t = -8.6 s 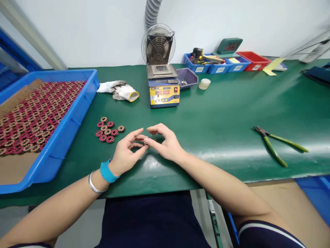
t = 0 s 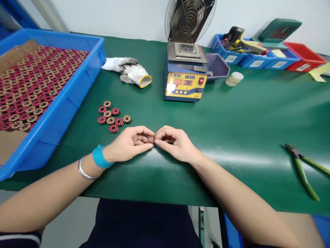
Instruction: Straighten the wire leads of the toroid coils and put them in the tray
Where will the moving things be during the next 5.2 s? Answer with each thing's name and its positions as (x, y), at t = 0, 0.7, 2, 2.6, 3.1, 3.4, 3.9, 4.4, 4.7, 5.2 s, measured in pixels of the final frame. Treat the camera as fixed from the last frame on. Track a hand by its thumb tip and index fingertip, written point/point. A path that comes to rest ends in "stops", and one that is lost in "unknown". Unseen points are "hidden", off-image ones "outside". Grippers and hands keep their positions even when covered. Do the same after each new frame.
right hand: (154, 141)/(157, 144) (155, 146)/(156, 147) (155, 141)/(158, 145) (155, 146)/(156, 146) (159, 140)/(162, 138) (156, 142)/(157, 143) (155, 143)/(156, 144) (155, 144)/(156, 147) (157, 145)/(156, 142) (154, 141)/(157, 146)

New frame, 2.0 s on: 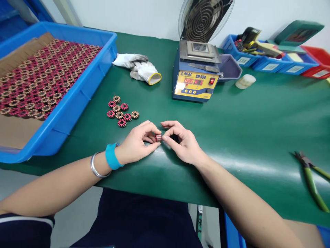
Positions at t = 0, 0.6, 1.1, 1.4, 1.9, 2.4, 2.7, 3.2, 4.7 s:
left hand: (160, 143)/(160, 137) (160, 143)/(164, 139) (159, 141)/(162, 134) (160, 142)/(165, 130) (160, 142)/(163, 132) (161, 141)/(161, 133) (162, 143)/(161, 135) (161, 145)/(161, 140) (161, 142)/(165, 132)
right hand: (163, 137)/(165, 142) (162, 142)/(164, 142) (168, 136)/(170, 135) (164, 138)/(165, 139) (164, 139)/(164, 140) (163, 140)/(163, 144) (166, 141)/(165, 138) (163, 137)/(164, 143) (163, 138)/(165, 139)

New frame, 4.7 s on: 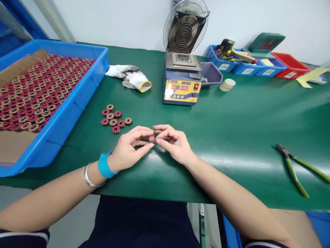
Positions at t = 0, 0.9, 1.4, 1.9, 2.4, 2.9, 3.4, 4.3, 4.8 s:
red toroid coil: (152, 139) (151, 140) (149, 137) (148, 143) (143, 149) (142, 148) (141, 147) (146, 144) (146, 146)
left hand: (153, 145)/(156, 135) (153, 145)/(153, 138) (153, 142)/(151, 135) (155, 147)/(151, 141) (149, 156)/(150, 154) (153, 152)/(149, 155) (149, 150)/(147, 154) (153, 140)/(148, 142) (153, 141)/(148, 144)
right hand: (154, 141)/(157, 142) (153, 139)/(155, 144) (157, 143)/(149, 138) (158, 145)/(154, 146) (157, 150)/(154, 152) (156, 151)/(154, 153) (156, 148)/(154, 149) (153, 143)/(147, 140) (154, 143)/(147, 141)

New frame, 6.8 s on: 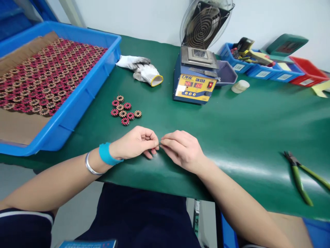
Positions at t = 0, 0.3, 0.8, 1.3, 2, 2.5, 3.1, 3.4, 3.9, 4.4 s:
red toroid coil: (154, 149) (153, 150) (153, 150) (153, 149) (152, 151) (145, 134) (157, 136) (162, 134) (160, 130) (159, 133)
left hand: (160, 142)/(156, 148) (158, 145)/(157, 150) (159, 143)/(156, 148) (158, 144)/(156, 148) (159, 144)/(156, 149) (158, 135)/(156, 140) (162, 141)/(167, 131) (167, 137)/(167, 127) (162, 131)/(161, 121) (161, 138)/(163, 124)
right hand: (163, 146)/(161, 144) (161, 142)/(162, 149) (164, 145)/(160, 146) (162, 147)/(162, 146) (162, 146)/(159, 147) (170, 130)/(173, 135) (164, 137)/(166, 143) (172, 133)/(173, 139) (166, 133)/(168, 138) (172, 126)/(173, 133)

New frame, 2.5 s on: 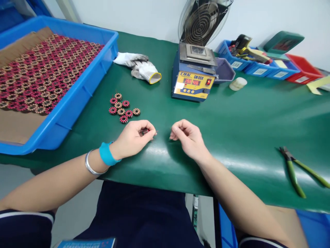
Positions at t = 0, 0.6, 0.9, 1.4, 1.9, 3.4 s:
red toroid coil: (145, 132) (156, 133) (161, 131) (159, 127) (159, 130) (158, 132)
left hand: (158, 132)/(156, 137) (162, 139)/(166, 129) (166, 134)/(166, 124) (161, 128)/(161, 119) (161, 135)/(162, 121) (167, 138)/(156, 126)
right hand: (169, 127)/(172, 132) (164, 134)/(166, 140) (172, 130)/(173, 136) (165, 130)/(167, 135) (172, 123)/(173, 130) (159, 137)/(159, 133)

